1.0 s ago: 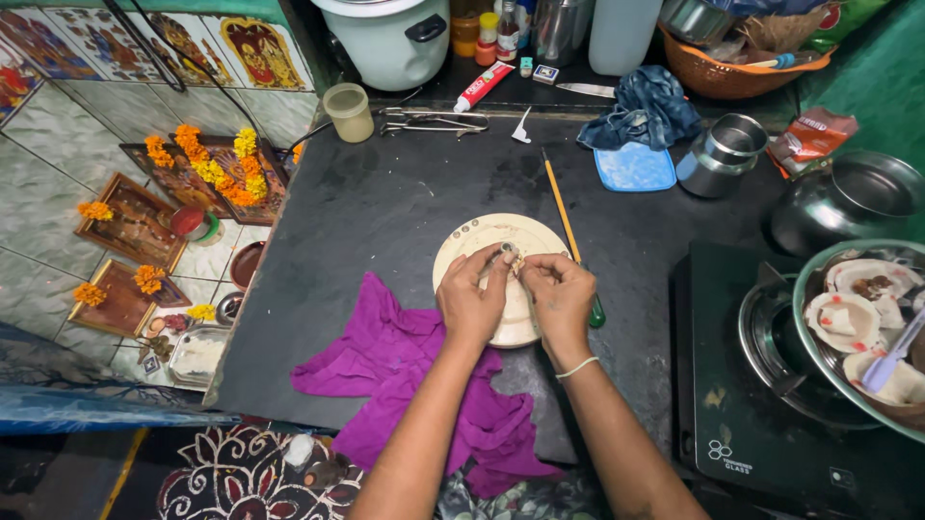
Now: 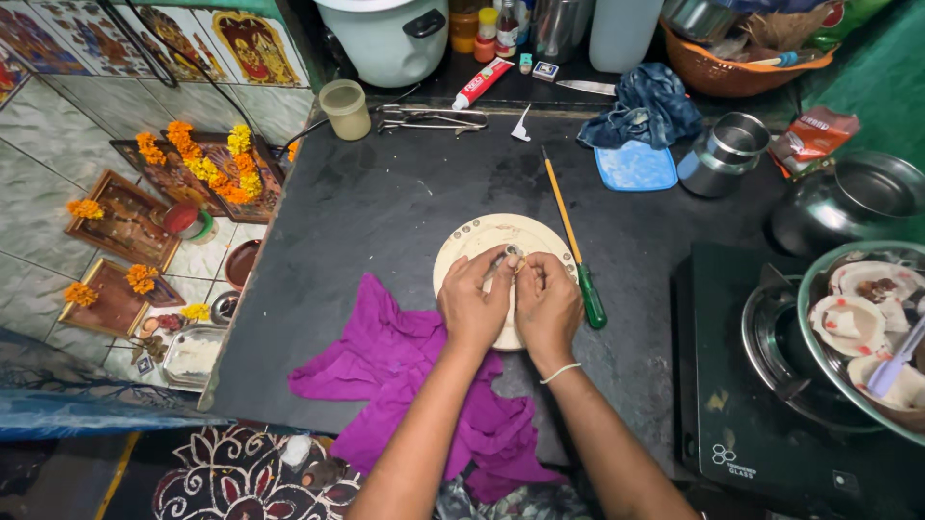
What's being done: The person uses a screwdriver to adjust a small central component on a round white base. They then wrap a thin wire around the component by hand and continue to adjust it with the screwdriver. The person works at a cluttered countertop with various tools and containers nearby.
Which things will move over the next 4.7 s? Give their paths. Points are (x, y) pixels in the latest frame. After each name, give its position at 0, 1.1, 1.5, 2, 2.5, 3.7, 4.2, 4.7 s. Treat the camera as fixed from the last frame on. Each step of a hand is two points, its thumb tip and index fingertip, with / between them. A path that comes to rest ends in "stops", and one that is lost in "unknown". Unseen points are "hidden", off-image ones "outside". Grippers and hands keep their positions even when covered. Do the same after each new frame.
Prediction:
right hand: (522, 264)/(528, 265) (526, 275)/(528, 262) (527, 269)/(538, 263) (522, 270)/(534, 263) (547, 270)/(548, 264) (541, 282)/(540, 268) (557, 267)/(552, 275) (547, 268)/(544, 281)

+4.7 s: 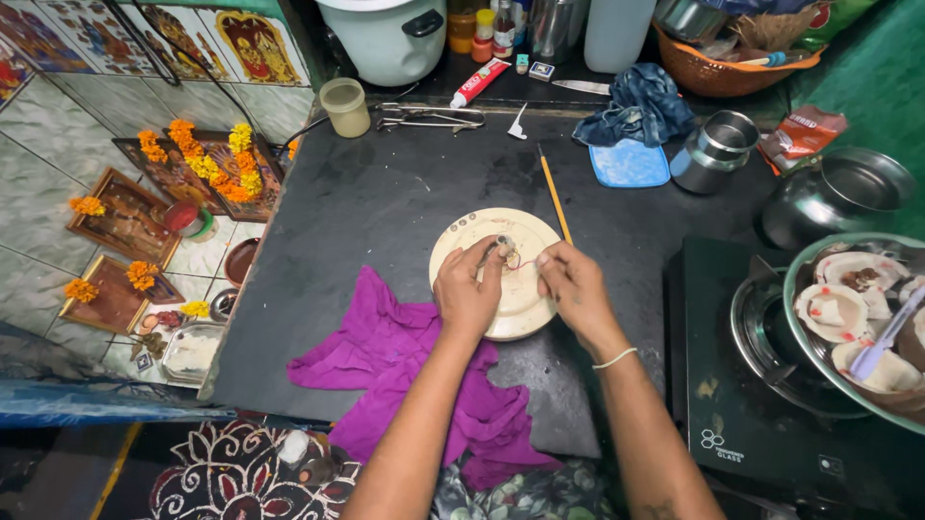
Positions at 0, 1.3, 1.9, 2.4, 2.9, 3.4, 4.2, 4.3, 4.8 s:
left hand: (503, 249)/(497, 237) (502, 252)/(495, 238) (499, 224)/(490, 221) (501, 221)/(493, 220) (500, 224)/(491, 223) stops
right hand: (541, 258)/(537, 270) (529, 269)/(532, 267) (522, 248)/(524, 242) (521, 245)/(522, 239) (520, 247)/(520, 242) (519, 244)/(521, 239) (517, 251)/(525, 244) (519, 250)/(525, 242) (519, 246)/(526, 231)

